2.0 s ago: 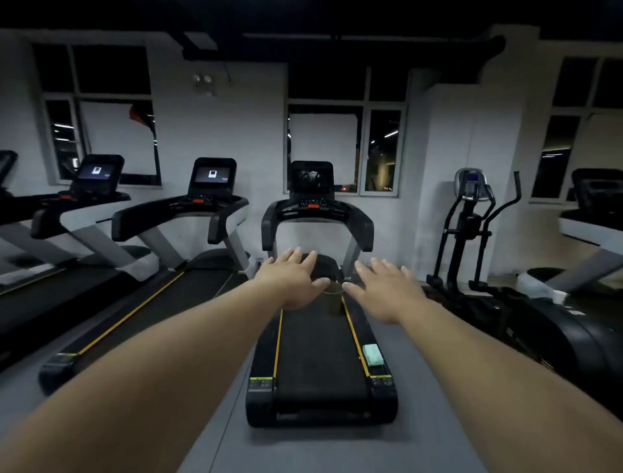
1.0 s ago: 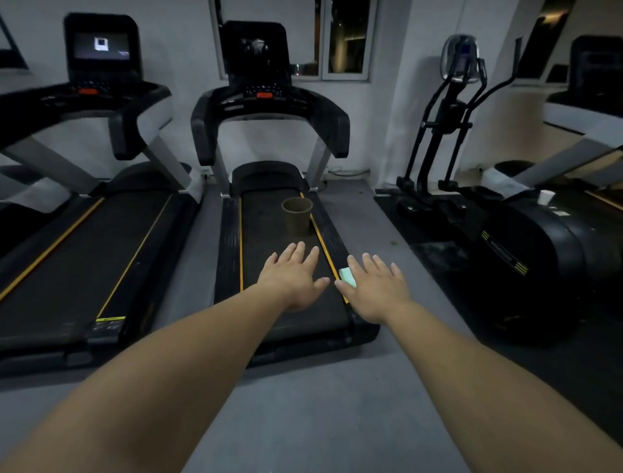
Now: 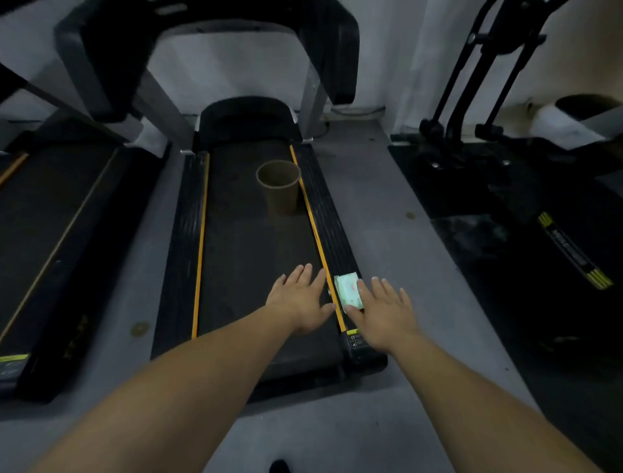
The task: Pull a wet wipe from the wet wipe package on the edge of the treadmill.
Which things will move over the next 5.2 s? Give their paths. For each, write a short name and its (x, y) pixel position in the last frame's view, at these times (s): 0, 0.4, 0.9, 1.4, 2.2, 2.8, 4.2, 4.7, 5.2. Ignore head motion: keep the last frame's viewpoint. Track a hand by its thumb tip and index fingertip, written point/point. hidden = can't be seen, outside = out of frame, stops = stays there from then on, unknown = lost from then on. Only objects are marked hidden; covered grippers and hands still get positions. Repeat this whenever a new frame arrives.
white wet wipe: hidden hidden hidden hidden hidden hidden (350, 287) (351, 277) (376, 289)
flip lid of the green wet wipe package: (349, 290) (349, 290) (349, 290) (347, 284) (353, 275) stops
left hand: (334, 301)/(322, 264) (348, 293)/(337, 262) (347, 303)/(338, 272) (348, 302)/(340, 274) (349, 305)/(340, 275) (349, 306)/(344, 276) (348, 306)/(344, 276) (348, 305)/(343, 276) (352, 286)/(344, 277)
right hand: (348, 302)/(361, 276) (352, 293)/(360, 278) (348, 293)/(355, 284) (343, 292)/(353, 288) (356, 288)/(354, 284) (349, 290)/(352, 286) (352, 281)/(351, 283) (357, 273)/(354, 275) (386, 269)/(385, 273)

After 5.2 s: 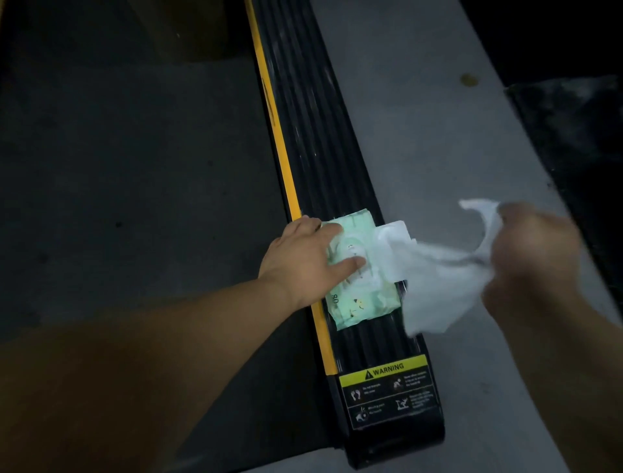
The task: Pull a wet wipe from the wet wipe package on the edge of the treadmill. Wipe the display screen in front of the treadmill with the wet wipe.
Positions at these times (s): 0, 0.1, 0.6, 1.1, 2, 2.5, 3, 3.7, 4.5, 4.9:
white wet wipe: (446, 276) (449, 304) (398, 323) (370, 372) hidden hidden hidden hidden hidden hidden
flip lid of the green wet wipe package: (392, 248) (392, 248) (386, 246) (352, 260) (357, 264) (357, 264) (357, 264) hidden hidden hidden
left hand: (362, 256)/(339, 221) (355, 244)/(338, 224) (350, 244)/(337, 226) (300, 239)/(320, 224) unknown
right hand: (493, 207)/(486, 221) (458, 236)/(452, 249) (388, 252)/(380, 250) (345, 296)/(345, 246) unknown

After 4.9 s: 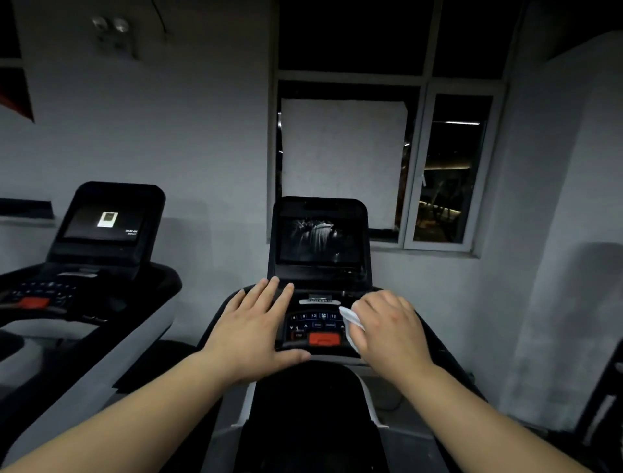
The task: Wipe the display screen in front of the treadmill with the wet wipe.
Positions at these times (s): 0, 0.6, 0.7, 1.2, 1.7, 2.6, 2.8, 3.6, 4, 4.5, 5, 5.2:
white wet wipe: (350, 325) (329, 269) (330, 259) (323, 246) (303, 239) (318, 225) (309, 216) (292, 228) (287, 226) (289, 227) (288, 230) (285, 251)
left hand: (312, 350)/(291, 275) (301, 277)/(289, 233) (302, 265)/(291, 225) (301, 246)/(293, 215) (282, 239)/(276, 215) (290, 241)/(282, 222) (290, 240)/(282, 222) (278, 248)/(278, 224) stops
right hand: (354, 323)/(362, 320) (332, 265)/(336, 265) (333, 254)/(336, 256) (324, 241)/(328, 245) (304, 234)/(307, 237) (322, 221)/(323, 221) (311, 217)/(310, 215) (294, 238)/(290, 230) (291, 236)/(285, 229) (289, 233)/(286, 231) (290, 238)/(286, 231) (286, 258)/(282, 253)

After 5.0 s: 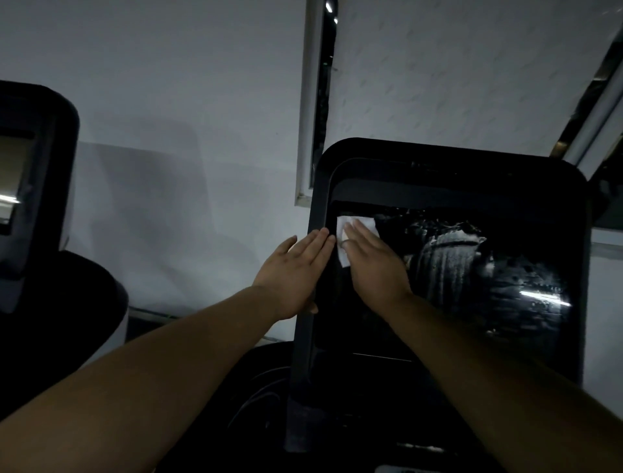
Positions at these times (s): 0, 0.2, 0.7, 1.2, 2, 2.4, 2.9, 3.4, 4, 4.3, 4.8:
white wet wipe: (355, 238) (344, 302) (343, 293) (368, 310) (398, 304) (399, 306) (423, 312) (410, 297) (423, 273) (400, 255) (409, 232)
left hand: (319, 303)/(330, 231) (320, 303)/(329, 233) (321, 303)/(331, 235) (321, 304)/(332, 235) (359, 327)/(371, 249) (385, 345)/(387, 260) (371, 334)/(376, 262) stops
right hand: (358, 262)/(349, 241) (346, 325)/(335, 307) (344, 313)/(334, 302) (369, 332)/(357, 316) (394, 327)/(387, 307) (392, 330)/(387, 309) (419, 338)/(411, 316) (404, 319)/(396, 301) (421, 294)/(411, 279) (403, 278)/(389, 261) (406, 253)/(395, 239)

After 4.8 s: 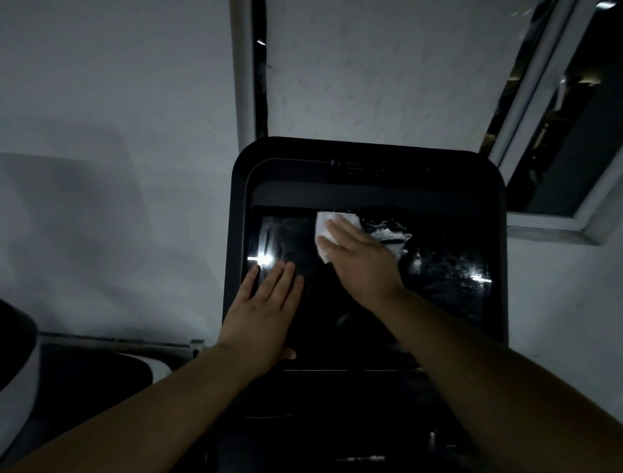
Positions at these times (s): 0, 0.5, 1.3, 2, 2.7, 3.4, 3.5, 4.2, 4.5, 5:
white wet wipe: (336, 234) (336, 233) (333, 246) (360, 245) (395, 241) (384, 273) (411, 267) (391, 291) (419, 263) (377, 244)
left hand: (300, 344)/(299, 267) (301, 345)/(299, 267) (300, 348)/(299, 269) (285, 370)/(288, 283) (285, 371)/(288, 283) (346, 330)/(341, 253) (346, 331)/(340, 253) (350, 327)/(351, 250) (345, 331)/(348, 253) (337, 338)/(339, 259)
right hand: (333, 257)/(323, 241) (330, 260)/(324, 242) (332, 270)/(321, 254) (353, 268)/(345, 252) (394, 264)/(381, 248) (385, 297)/(371, 280) (409, 289)/(397, 271) (390, 312)/(380, 295) (406, 286)/(405, 266) (368, 266)/(366, 239)

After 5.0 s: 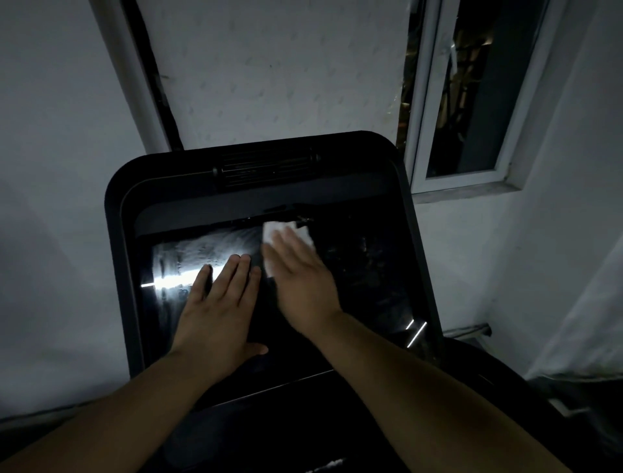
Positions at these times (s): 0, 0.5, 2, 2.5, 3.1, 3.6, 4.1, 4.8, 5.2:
white wet wipe: (286, 245) (264, 233) (352, 273) (268, 277) (363, 273) (382, 282) (354, 327) (382, 264) (336, 241)
left hand: (264, 354)/(250, 270) (266, 351)/(252, 269) (269, 341)/(252, 261) (263, 337)/(237, 255) (279, 343)/(256, 258) (284, 339)/(262, 257) (298, 338)/(277, 256) (286, 339)/(270, 260) (282, 347)/(270, 264)
right hand: (282, 270)/(274, 242) (256, 264)/(249, 237) (350, 300)/(338, 272) (263, 315)/(245, 292) (366, 297)/(352, 273) (380, 311)/(371, 282) (354, 357)/(341, 327) (371, 290)/(374, 262) (335, 273)/(319, 245)

